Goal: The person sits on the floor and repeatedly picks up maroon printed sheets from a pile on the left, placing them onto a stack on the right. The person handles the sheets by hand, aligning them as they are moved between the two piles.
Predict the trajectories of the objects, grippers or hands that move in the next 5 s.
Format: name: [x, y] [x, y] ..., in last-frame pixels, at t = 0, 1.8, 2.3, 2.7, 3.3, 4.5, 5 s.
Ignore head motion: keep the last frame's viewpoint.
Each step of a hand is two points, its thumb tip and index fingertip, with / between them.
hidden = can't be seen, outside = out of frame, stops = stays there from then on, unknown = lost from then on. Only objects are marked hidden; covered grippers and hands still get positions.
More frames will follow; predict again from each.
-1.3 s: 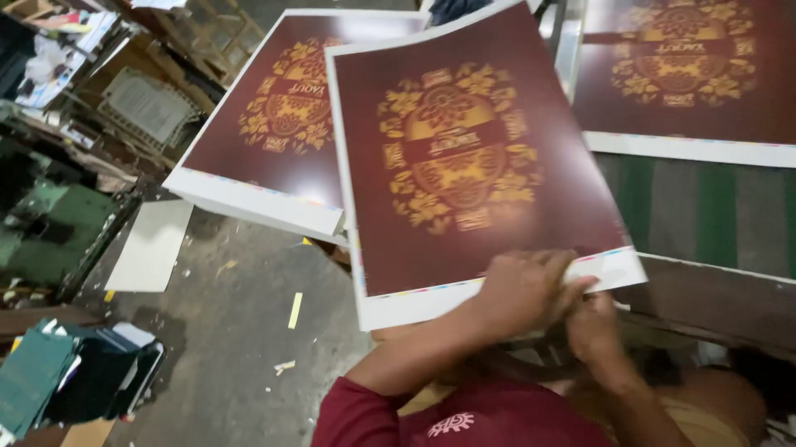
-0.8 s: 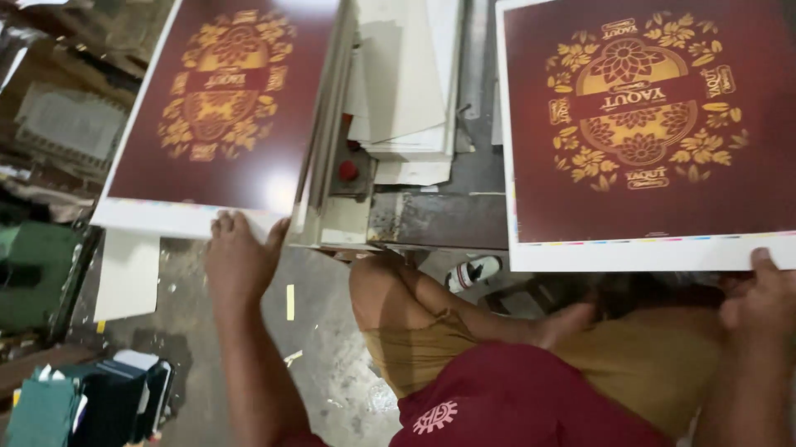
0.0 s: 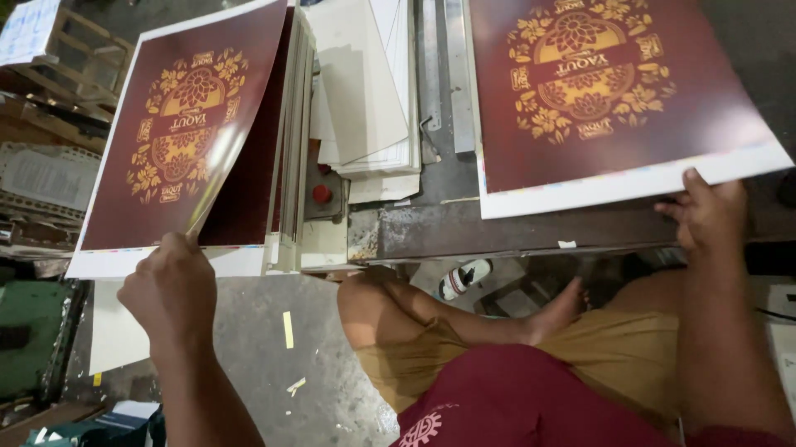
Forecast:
maroon printed sheet: [187, 124] [632, 101] [591, 84] [579, 21] [579, 21] hidden hidden
maroon printed sheet: [249, 186] [185, 123] [222, 139] [262, 142] [412, 117] [593, 106] [579, 62]
maroon printed sheet: hidden hidden [125, 162] [125, 162] [125, 162] [179, 130] [208, 152]
left hand: [189, 233]/[184, 265] [264, 248]/[235, 257] [278, 231]/[271, 254] [366, 242]/[359, 248] [535, 248]/[522, 226] [200, 234]/[203, 259] [302, 244]/[291, 270]
right hand: [688, 171]/[694, 158] [759, 255]/[751, 250] [690, 199]/[697, 187] [665, 169]/[673, 156] [536, 247]/[533, 237] [701, 233]/[705, 223] [679, 159]/[679, 151]

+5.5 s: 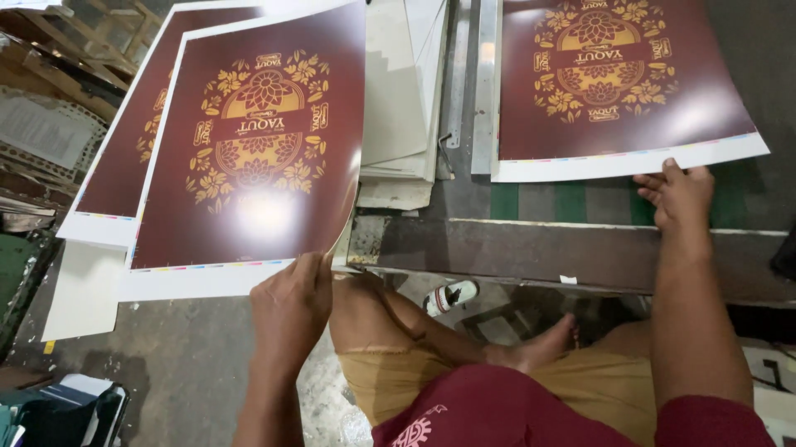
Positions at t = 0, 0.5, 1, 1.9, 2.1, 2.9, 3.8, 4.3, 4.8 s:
maroon printed sheet: [602, 65] [604, 0] outside hidden hidden hidden hidden hidden hidden
maroon printed sheet: [261, 129] [270, 107] [344, 114] [628, 90] [611, 67] [611, 9] [611, 9] hidden hidden
maroon printed sheet: [132, 139] [132, 139] [132, 139] [132, 139] [132, 139] [224, 112] [594, 113] [605, 72] [583, 17]
left hand: [328, 257]/[318, 272] [327, 266]/[323, 267] [472, 237]/[468, 238] [284, 240]/[235, 230] [279, 246]/[242, 245] [247, 220]/[237, 243] [312, 234]/[260, 223] [270, 238]/[270, 242] [298, 234]/[294, 243]
right hand: [667, 158]/[662, 155] [658, 81]/[651, 80] [480, 274]/[469, 237] [701, 209]/[705, 194] [677, 169]/[676, 157] [550, 238]/[545, 220] [682, 247]/[687, 232] [673, 177]/[677, 166] [589, 200]/[590, 187]

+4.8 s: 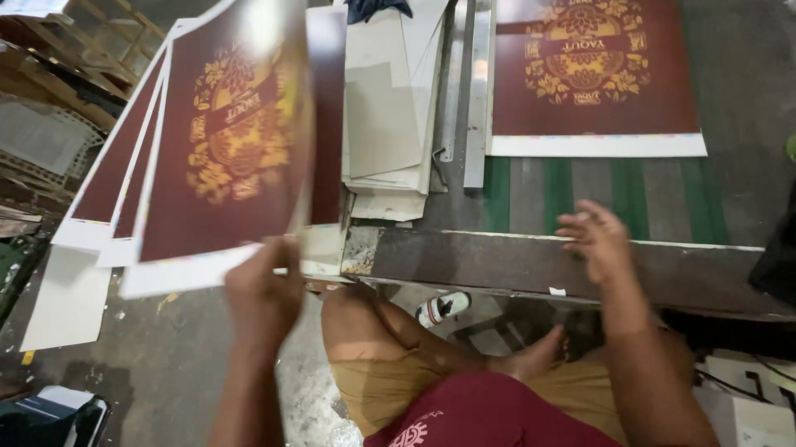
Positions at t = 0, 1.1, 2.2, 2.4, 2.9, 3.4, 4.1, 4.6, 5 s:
maroon printed sheet: [236, 124] [603, 148] [587, 66] [586, 51] [588, 6] [588, 6] hidden hidden hidden
maroon printed sheet: hidden [255, 107] [249, 130] [246, 126] [249, 109] [424, 118] [605, 121] [579, 64] [571, 29]
maroon printed sheet: hidden hidden hidden hidden [146, 182] [146, 182] [262, 120] [250, 123] [290, 129]
left hand: [298, 246]/[294, 255] [329, 252]/[298, 219] [321, 248]/[303, 232] [316, 253]/[302, 234] [316, 233]/[310, 215] [438, 271]/[430, 248] [298, 235]/[293, 219] [291, 243]/[287, 226] [378, 255]/[377, 234]
right hand: [579, 215]/[580, 203] [703, 285]/[705, 269] [651, 159]/[644, 162] [650, 144]/[641, 147] [530, 204]/[524, 194] [570, 242]/[572, 228] [683, 242]/[691, 227] [656, 157]/[655, 154] [534, 235]/[530, 220]

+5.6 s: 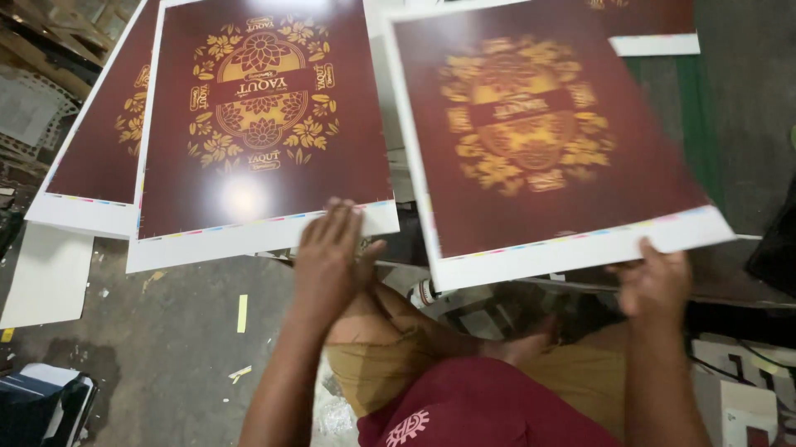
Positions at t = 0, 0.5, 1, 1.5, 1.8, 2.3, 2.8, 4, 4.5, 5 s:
maroon printed sheet: [525, 118] [611, 138] [594, 80] [591, 35] [591, 35] hidden hidden hidden hidden hidden
maroon printed sheet: [261, 97] [261, 110] [267, 121] [296, 124] [376, 132] [578, 122] [597, 117] [635, 1] stops
maroon printed sheet: hidden hidden hidden [159, 175] [159, 175] [259, 108] [261, 116] [290, 107] [414, 124] [560, 118]
left hand: [383, 247]/[358, 210] [311, 229]/[309, 211] [331, 254]/[320, 227] [377, 244]/[377, 223] [478, 287]/[475, 257] [363, 251]/[339, 203] [338, 237]/[334, 224] [356, 255]/[355, 231] [472, 276]/[470, 247] [319, 227]/[280, 201]
right hand: [642, 239]/[649, 220] [707, 266]/[720, 248] [669, 171]/[667, 166] [544, 227]/[541, 210] [502, 248]/[494, 235] [681, 244]/[690, 227] [689, 227]/[699, 214] [589, 183]/[594, 172] [504, 243]/[501, 236] [667, 236]/[679, 217]

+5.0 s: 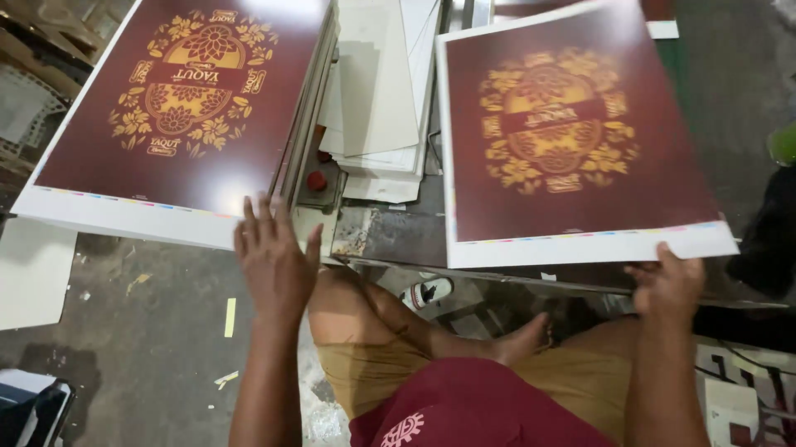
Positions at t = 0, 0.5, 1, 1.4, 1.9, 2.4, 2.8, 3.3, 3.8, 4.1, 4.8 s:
maroon printed sheet: [556, 124] [603, 128] [589, 77] [599, 32] outside outside hidden hidden hidden hidden hidden
maroon printed sheet: [189, 87] [189, 87] [216, 90] [233, 77] [230, 72] [403, 80] [545, 95] [605, 77] [595, 23] outside outside
maroon printed sheet: hidden hidden hidden hidden hidden [233, 68] [233, 68] [233, 68] [222, 86] [219, 83] [328, 139]
left hand: [319, 226]/[281, 199] [279, 227]/[237, 211] [275, 228]/[251, 224] [261, 223]/[254, 242] [255, 225]/[247, 242] [495, 216]/[490, 214] [413, 207]/[403, 196] [287, 219]/[231, 209] [270, 232]/[245, 235] [245, 235]/[242, 235] [438, 244]/[434, 247]
right hand: [658, 242]/[670, 224] [691, 250]/[702, 234] [653, 173]/[654, 164] [645, 129]/[641, 125] [628, 76]/[625, 77] [462, 270]/[455, 245] [613, 223]/[618, 208] [671, 178]/[671, 170] [644, 107]/[641, 102] [582, 191]/[585, 174] [436, 287]/[427, 251]

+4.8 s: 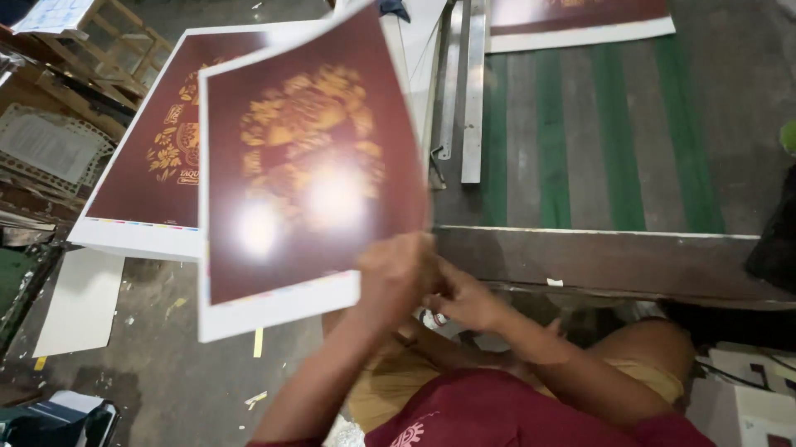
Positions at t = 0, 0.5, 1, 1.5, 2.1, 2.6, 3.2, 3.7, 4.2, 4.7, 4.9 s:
maroon printed sheet: [311, 154] [396, 135] [581, 113] [577, 75] [569, 19] outside hidden hidden hidden hidden hidden
maroon printed sheet: [164, 139] [164, 139] [164, 139] [233, 96] [233, 78] [226, 85] [414, 36] [552, 34] outside stops
maroon printed sheet: hidden hidden hidden hidden hidden hidden [200, 101] [215, 86] [223, 81] [322, 68] [449, 83]
left hand: [422, 250]/[418, 252] [411, 247]/[398, 231] [279, 235]/[237, 224] [277, 233]/[260, 228] [273, 224]/[263, 237] [269, 231]/[262, 239] [394, 224]/[387, 203] [273, 230]/[254, 231] [262, 229]/[252, 240] [447, 208]/[448, 192] [478, 225]/[471, 195]
right hand: [430, 295]/[422, 261] [527, 252]/[528, 238] [663, 236]/[672, 217] [650, 170]/[657, 153] [634, 96]/[640, 82] [546, 96]/[559, 79] [555, 223]/[554, 217] [642, 138]/[643, 134] [604, 62]/[618, 65] [449, 246]/[449, 217] [528, 231]/[531, 229]

